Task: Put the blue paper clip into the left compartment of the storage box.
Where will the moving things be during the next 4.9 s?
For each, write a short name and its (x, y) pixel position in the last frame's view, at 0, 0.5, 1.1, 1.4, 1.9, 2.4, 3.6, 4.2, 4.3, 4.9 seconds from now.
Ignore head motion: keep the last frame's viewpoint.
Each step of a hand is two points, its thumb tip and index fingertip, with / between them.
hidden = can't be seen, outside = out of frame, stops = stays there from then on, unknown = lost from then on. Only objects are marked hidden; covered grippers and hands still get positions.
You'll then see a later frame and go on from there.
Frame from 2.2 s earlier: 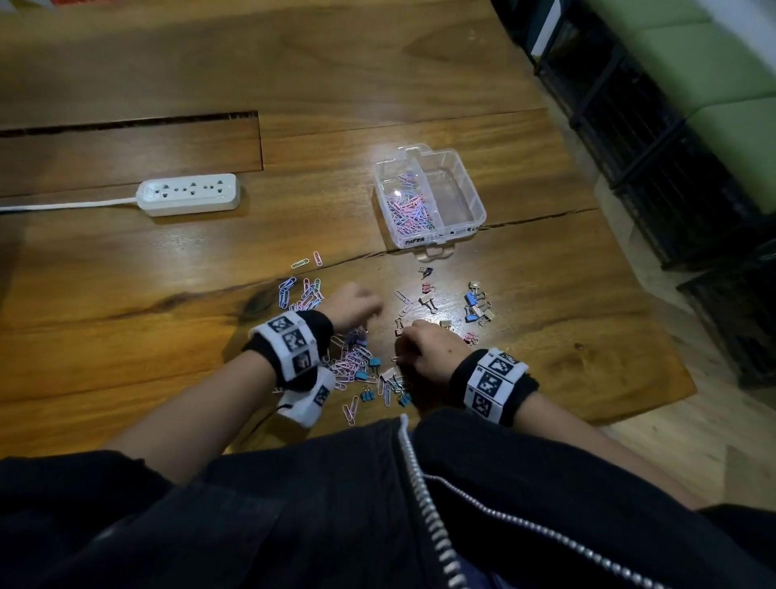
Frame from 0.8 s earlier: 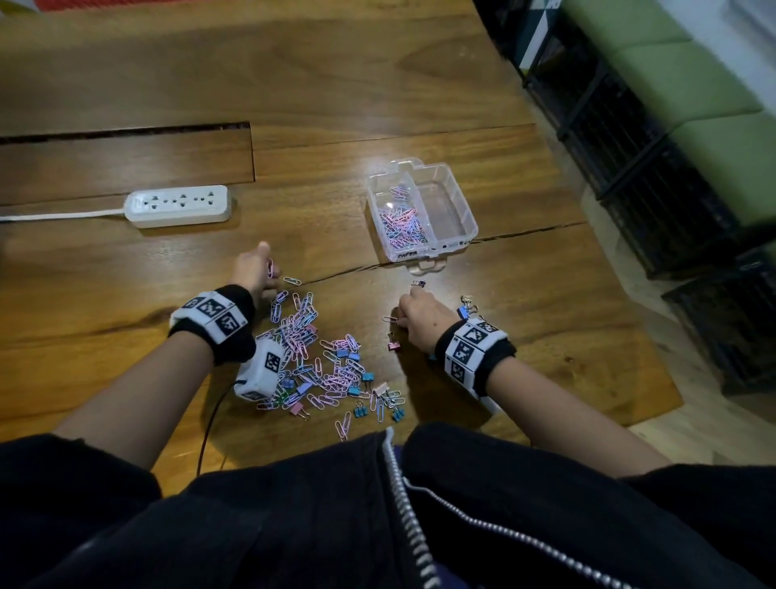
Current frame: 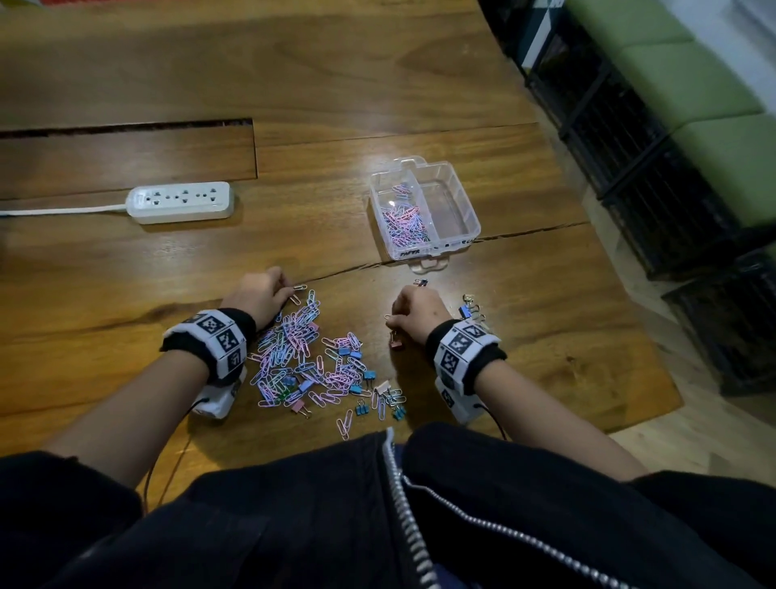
bunch of colored paper clips: hidden hidden (313, 298) (288, 306) (290, 330) (307, 321) (388, 224) hidden hidden hidden
bunch of pink paper clips: (414, 293) (409, 294) (356, 320) (369, 320) (393, 320) (386, 334) hidden (417, 223) (411, 227) hidden
left hand: (292, 285)/(285, 287) (331, 328)/(307, 317) (327, 300)/(318, 300) (301, 312)/(294, 296) (308, 350)/(301, 328) (333, 318)/(324, 328) (391, 189)/(402, 217) (331, 249)/(332, 243) (305, 292)/(299, 277) (343, 327)/(347, 295)
right hand: (388, 315)/(396, 309) (391, 300)/(393, 300) (336, 333)/(355, 329) (349, 338)/(356, 330) (389, 311)/(398, 313) (376, 317)/(373, 327) (421, 297)/(433, 309) (411, 206)/(414, 199) (413, 208)/(408, 200) (368, 342)/(373, 318)

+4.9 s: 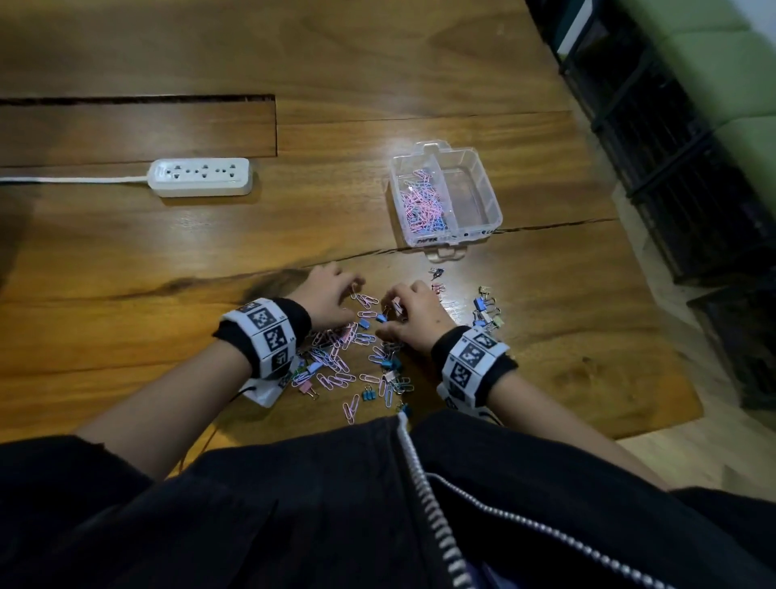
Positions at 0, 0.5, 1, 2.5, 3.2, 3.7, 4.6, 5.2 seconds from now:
blue binder clip: (381, 318) (381, 318) (390, 318) (410, 310) stops
left hand: (354, 311)/(361, 279) (372, 327)/(364, 310) (390, 318)/(384, 311) (401, 310)/(407, 298) (392, 345)/(391, 343) (386, 315)/(386, 322) (396, 333)/(380, 325) (388, 335)/(377, 342)
right hand: (379, 328)/(385, 305) (416, 332)/(415, 302) (421, 325)/(424, 307) (427, 362)/(412, 347) (410, 350)/(406, 341) (413, 346)/(410, 337) (450, 332)/(455, 328) (398, 343)/(401, 335)

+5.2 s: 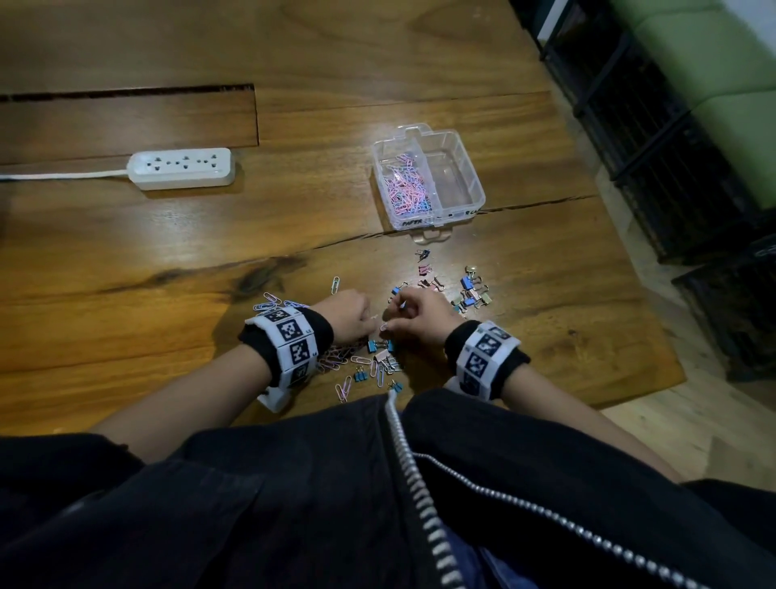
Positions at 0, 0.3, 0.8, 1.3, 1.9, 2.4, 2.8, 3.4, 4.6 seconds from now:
bunch of colored paper clips: hidden (345, 311) hidden hidden hidden hidden (319, 326) (296, 321) (314, 324)
cream binder clip: (382, 356) (382, 356) (382, 356) (385, 350) (386, 326) (386, 326) hidden hidden hidden
left hand: (377, 317)/(366, 324) (354, 298)/(354, 295) (358, 323)/(367, 330) (389, 353)/(374, 342) (393, 375)/(370, 348) (377, 338)/(368, 348) (324, 329)/(321, 315) (315, 326)/(295, 312) (320, 309)/(317, 305)
right hand: (387, 324)/(390, 316) (391, 324)/(395, 320) (424, 320)/(421, 325) (405, 312)/(417, 317) (395, 350)/(401, 349) (419, 310)/(400, 302) (376, 328)/(366, 341) (338, 353)/(346, 322) (385, 316)/(389, 314)

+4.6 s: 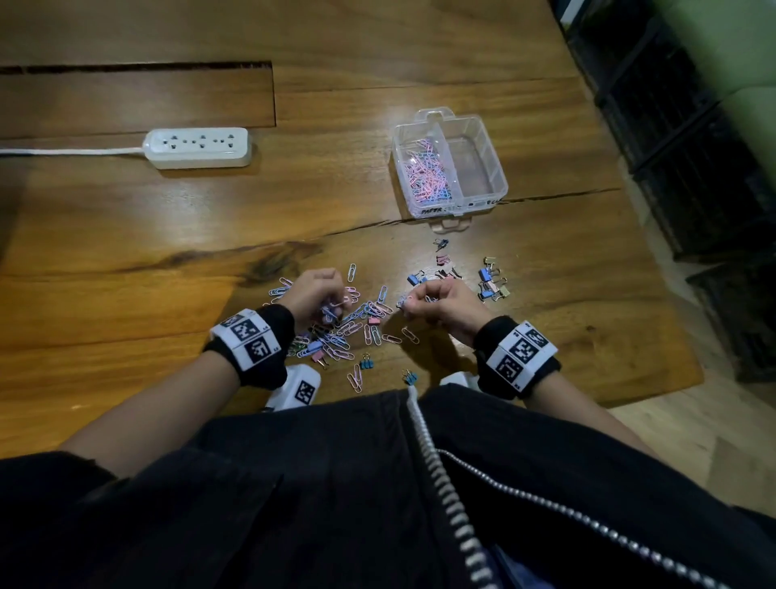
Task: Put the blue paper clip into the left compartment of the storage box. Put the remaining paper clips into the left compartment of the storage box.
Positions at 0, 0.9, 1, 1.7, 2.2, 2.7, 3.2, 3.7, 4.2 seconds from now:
bunch of colored paper clips: (331, 311) (352, 289) (352, 299) (338, 289) (326, 280) (417, 168) hidden hidden hidden
left hand: (336, 296)/(334, 292) (376, 312)/(353, 273) (370, 336)/(354, 287) (354, 295)/(348, 310) (341, 261)/(337, 270) (426, 123)/(436, 153) (387, 155)/(392, 158) (318, 300)/(318, 284) (331, 165)/(330, 140)
right hand: (403, 305)/(408, 304) (391, 339)/(395, 331) (392, 339)/(394, 338) (358, 305)/(380, 282) (378, 304)/(374, 298) (432, 263)/(429, 275) (444, 166)/(446, 175) (433, 200)/(421, 198) (381, 307)/(359, 281)

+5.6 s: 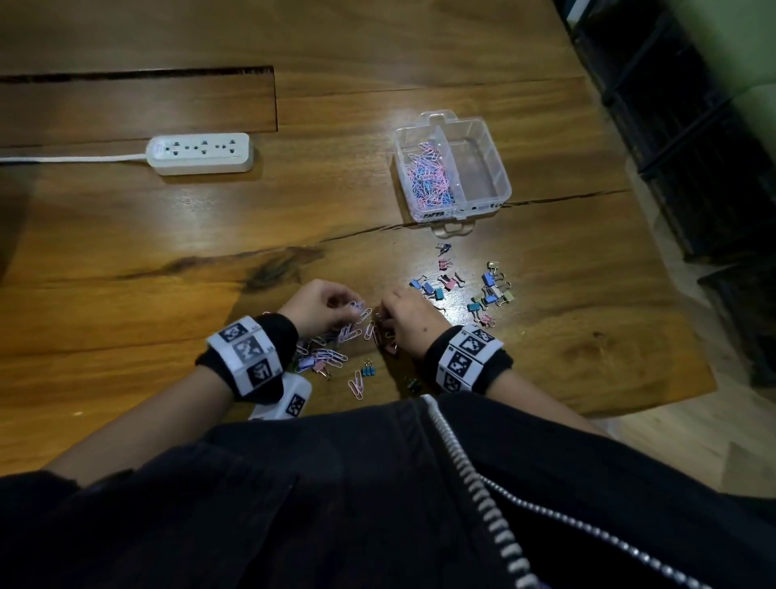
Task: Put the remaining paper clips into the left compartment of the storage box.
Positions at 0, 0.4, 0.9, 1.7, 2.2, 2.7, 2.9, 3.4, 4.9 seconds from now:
bunch of colored paper clips: (355, 308) (318, 309) (292, 351) (291, 337) (291, 328) (295, 322) (307, 301) hidden (303, 305)
small bunch of paper clips: hidden (394, 290) hidden hidden hidden hidden hidden hidden (374, 335)
teal binder clip: (367, 370) (367, 370) (367, 370) (433, 330) hidden hidden hidden hidden hidden
pink binder clip: (329, 366) (329, 366) (329, 366) (329, 366) (329, 366) (343, 382) hidden hidden hidden
left hand: (360, 312)/(364, 306) (330, 286)/(327, 293) (304, 376)/(305, 356) (414, 317)/(409, 320) (308, 348)/(302, 327) (325, 331)/(307, 326) (341, 308)/(329, 311) (430, 335)/(428, 313) (326, 272)/(320, 287)
right hand: (385, 324)/(379, 312) (396, 297)/(391, 292) (362, 323)/(383, 325) (437, 332)/(433, 329) (421, 364)/(427, 348) (336, 391)/(328, 375) (349, 370)/(347, 359) (456, 311)/(456, 296) (362, 354)/(370, 328)

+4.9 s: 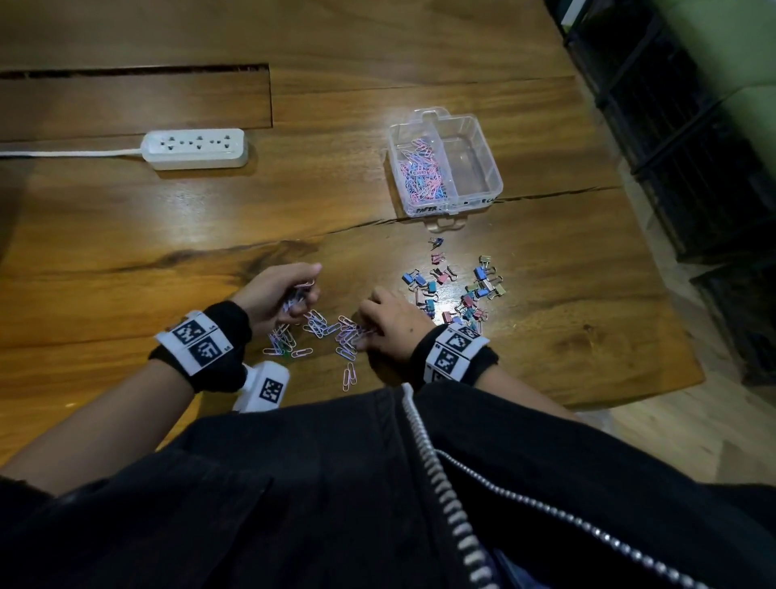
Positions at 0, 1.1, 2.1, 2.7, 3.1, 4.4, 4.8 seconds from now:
bunch of colored paper clips: (296, 296) hidden (312, 320) (325, 298) (413, 171) (426, 177) (426, 177)
small bunch of paper clips: (366, 328) (405, 306) (376, 290) (431, 165) hidden hidden hidden
pile of pastel paper clips: (325, 336) (325, 336) (325, 336) (325, 336) (325, 336) (325, 336) (349, 348)
left hand: (318, 264)/(312, 278) (326, 331)/(309, 324) (335, 334)/(319, 308) (345, 288)/(336, 293) (417, 156)/(417, 155) (307, 381)/(306, 315) (359, 370)/(353, 318)
right hand: (354, 347)/(362, 321) (394, 273)/(385, 288) (374, 293)/(379, 299) (432, 156)/(417, 166) (472, 231)/(467, 231) (400, 352)/(392, 341) (352, 381)/(361, 324)

